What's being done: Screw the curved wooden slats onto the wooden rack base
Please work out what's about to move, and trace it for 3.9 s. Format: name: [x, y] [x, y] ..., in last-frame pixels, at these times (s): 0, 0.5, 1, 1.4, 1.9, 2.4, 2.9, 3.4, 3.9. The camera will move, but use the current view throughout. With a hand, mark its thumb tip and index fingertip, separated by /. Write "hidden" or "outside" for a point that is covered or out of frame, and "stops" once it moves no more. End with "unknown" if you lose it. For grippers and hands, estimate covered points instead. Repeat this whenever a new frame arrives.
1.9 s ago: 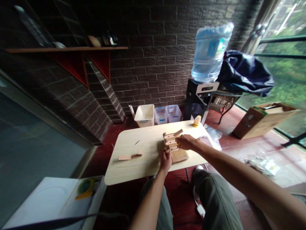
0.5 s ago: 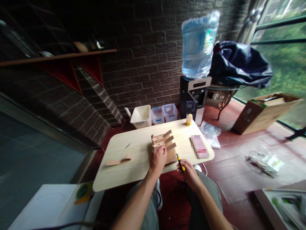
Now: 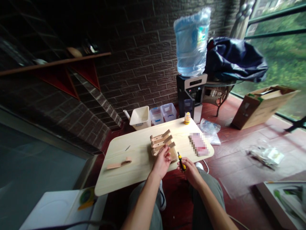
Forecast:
yellow and black screwdriver: [181, 162] [183, 160] [184, 160] [184, 159] [182, 160] [181, 161] [181, 156] [178, 151] [176, 147]
left hand: [169, 147]/[168, 147] [168, 145]/[167, 143] [173, 147]/[171, 147] [177, 151]/[175, 151] [176, 153]/[176, 153] [177, 158]/[175, 151] [127, 144]/[124, 144] [129, 149]/[126, 147] [131, 150]/[129, 147]
right hand: [180, 161]/[178, 159] [183, 160]/[180, 158] [184, 160]/[181, 157] [184, 161]/[181, 158] [182, 162]/[180, 158] [185, 161]/[182, 159] [187, 159]/[185, 156] unknown

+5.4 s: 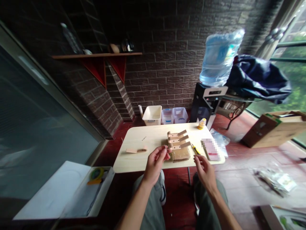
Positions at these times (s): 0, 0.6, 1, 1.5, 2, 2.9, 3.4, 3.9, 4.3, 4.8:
small metal screw: [166, 148] [180, 171] [188, 177] [190, 176] [193, 178] [194, 165] [192, 163] [190, 163] [188, 164] [175, 154]
left hand: [167, 149]/[168, 148] [184, 170]/[182, 169] [185, 177]/[184, 175] [186, 176]/[186, 174] [187, 173]/[189, 176] [191, 161]/[189, 164] [188, 160]/[186, 164] [187, 162]/[187, 165] [184, 166]/[187, 164] [174, 157]/[175, 155]
right hand: [194, 159]/[194, 156] [186, 176]/[184, 173] [191, 184]/[190, 182] [195, 185]/[193, 185] [201, 187]/[200, 187] [198, 172]/[199, 171] [198, 168]/[198, 169] [195, 169]/[194, 168] [192, 168]/[190, 166] [194, 146]/[196, 143]

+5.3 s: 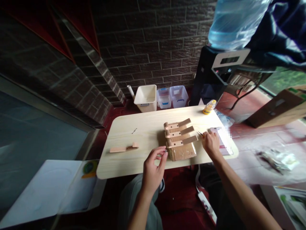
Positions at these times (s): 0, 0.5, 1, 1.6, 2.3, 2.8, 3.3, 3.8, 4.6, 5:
wooden rack base with three curved slats: [181, 141] [181, 141] [181, 135] [181, 131] [183, 137] stops
yellow and black screwdriver: [201, 135] [196, 125] [193, 127] [201, 127] [204, 134] [198, 129] stops
small metal screw: [165, 151] [165, 142] [162, 134] [158, 128] [166, 122] [168, 127] [170, 127] [173, 127] stops
left hand: [165, 154]/[166, 152] [165, 143]/[165, 144] [162, 134]/[163, 134] [159, 128]/[159, 128] [166, 122]/[167, 123] [169, 128]/[168, 127] [169, 129]/[171, 127] [171, 129]/[174, 126] stops
right hand: [199, 135]/[202, 131] [196, 120]/[196, 119] [193, 119]/[191, 119] [199, 119]/[197, 119] [202, 125]/[201, 130] [197, 122]/[197, 126] stops

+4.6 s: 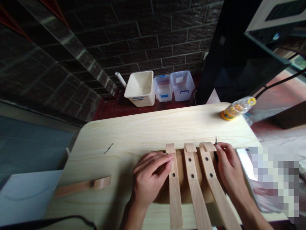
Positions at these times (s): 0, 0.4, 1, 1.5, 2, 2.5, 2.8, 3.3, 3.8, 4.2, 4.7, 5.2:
small metal screw: [173, 159] [173, 159] [167, 159] [171, 160] [172, 160] [172, 159] [167, 157] [164, 154] stops
left hand: [169, 160]/[174, 160] [168, 160]/[173, 160] [164, 161]/[168, 160] [167, 162]/[172, 162] [169, 162]/[175, 162] [168, 161]/[173, 161] [165, 162]/[166, 159] [158, 155]/[159, 153] [156, 151]/[162, 154] stops

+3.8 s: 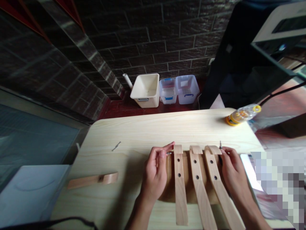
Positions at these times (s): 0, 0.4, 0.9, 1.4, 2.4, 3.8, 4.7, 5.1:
small metal screw: [169, 153] [171, 153] [170, 154] [170, 154] [161, 153] [179, 161] stops
left hand: [164, 150]/[169, 153] [165, 151]/[170, 154] [164, 153]/[169, 155] [164, 152]/[169, 155] [157, 154]/[159, 150] [176, 164]/[182, 165] stops

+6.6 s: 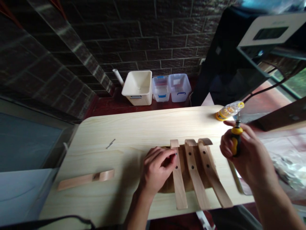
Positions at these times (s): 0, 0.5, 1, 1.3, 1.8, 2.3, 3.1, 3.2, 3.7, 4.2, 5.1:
yellow and black screwdriver: [236, 137] [190, 168] [186, 172] [186, 172] [187, 171] [186, 171] [186, 171] [186, 171] [187, 171] [233, 147] [229, 141]
right hand: [239, 131]/[226, 124] [192, 167]/[177, 164] [188, 163]/[173, 163] [190, 164]/[173, 163] [192, 166]/[173, 163] [189, 166]/[172, 162] [193, 168]/[172, 160] [193, 169]/[172, 160] [192, 167]/[172, 160] [238, 138]/[218, 139] [241, 126]/[230, 134]

